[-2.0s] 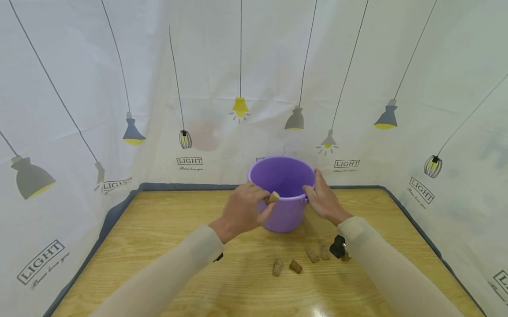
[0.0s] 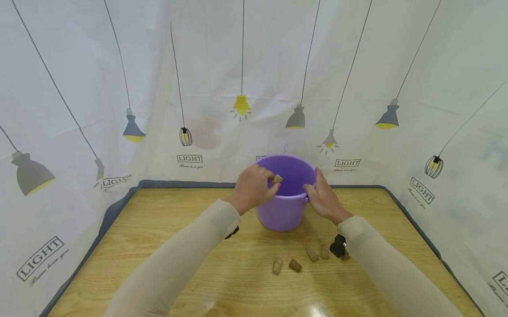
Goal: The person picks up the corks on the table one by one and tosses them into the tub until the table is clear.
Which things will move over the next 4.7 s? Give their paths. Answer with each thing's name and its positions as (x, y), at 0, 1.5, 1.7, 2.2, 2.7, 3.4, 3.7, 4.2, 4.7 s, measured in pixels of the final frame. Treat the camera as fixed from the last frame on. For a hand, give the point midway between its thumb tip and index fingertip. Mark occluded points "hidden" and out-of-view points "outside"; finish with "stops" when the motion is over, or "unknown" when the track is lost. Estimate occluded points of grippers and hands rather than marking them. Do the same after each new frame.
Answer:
left hand: (274, 183) (274, 185) (275, 189) (274, 196) (274, 210) (274, 223) (275, 229) (277, 239) (278, 252)

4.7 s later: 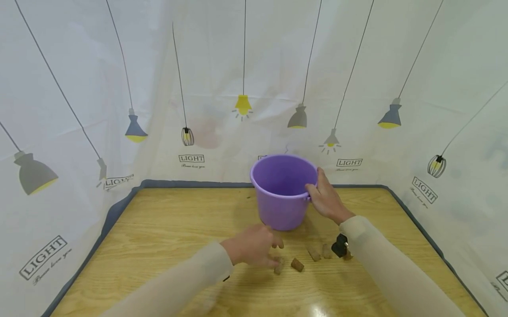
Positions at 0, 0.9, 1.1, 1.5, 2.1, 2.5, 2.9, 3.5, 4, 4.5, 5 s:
pale beige cork: (279, 265) (277, 261) (276, 261) (279, 257) (280, 246) (282, 237) (282, 227) (283, 211) (284, 199) (284, 191) (283, 185)
left hand: (280, 252) (277, 262) (276, 261) (278, 256) (280, 245) (282, 235) (282, 225) (282, 211) (282, 200) (282, 193) (281, 186)

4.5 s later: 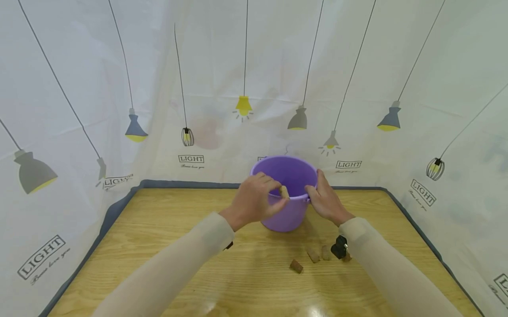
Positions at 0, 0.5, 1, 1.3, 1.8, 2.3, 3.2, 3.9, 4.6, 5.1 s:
pale beige cork: (284, 192) (283, 186) (284, 183) (282, 181) hidden hidden hidden hidden hidden hidden
left hand: (282, 194) (281, 187) (282, 184) (281, 183) (281, 181) (279, 177) (265, 166) (259, 164) (260, 168) (258, 169)

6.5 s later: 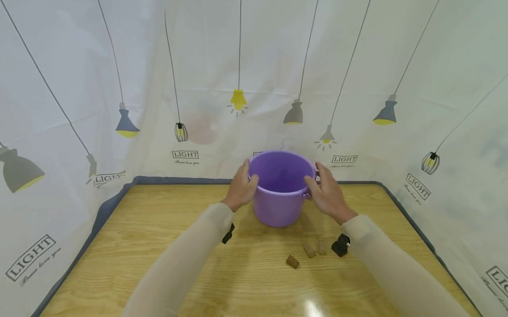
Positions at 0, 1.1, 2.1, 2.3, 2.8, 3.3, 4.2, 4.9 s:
right hand: (309, 167) (308, 183) (297, 208) (296, 216) (292, 234) (293, 248) (293, 257) (293, 253)

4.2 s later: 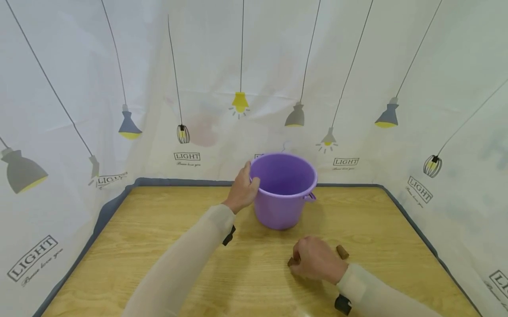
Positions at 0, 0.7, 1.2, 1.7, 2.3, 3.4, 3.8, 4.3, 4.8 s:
dark brown cork: (292, 263) (292, 257) (291, 246) (290, 233) (292, 218) (295, 194) (293, 184) (292, 177) (291, 176)
right hand: (295, 259) (295, 255) (289, 244) (289, 234) (291, 220) (293, 197) (292, 186) (292, 180) (290, 179)

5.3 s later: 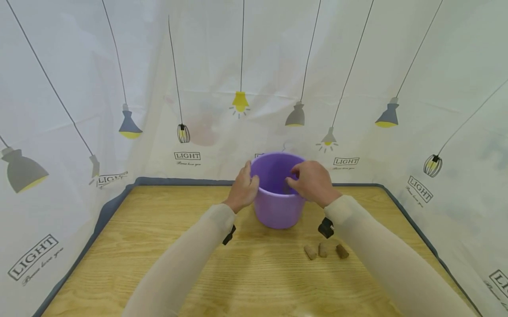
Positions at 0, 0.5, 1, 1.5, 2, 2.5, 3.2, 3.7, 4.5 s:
right hand: (287, 177) (287, 177) (290, 181) (292, 188) (296, 198) (297, 208) (299, 220) (303, 227) (304, 237)

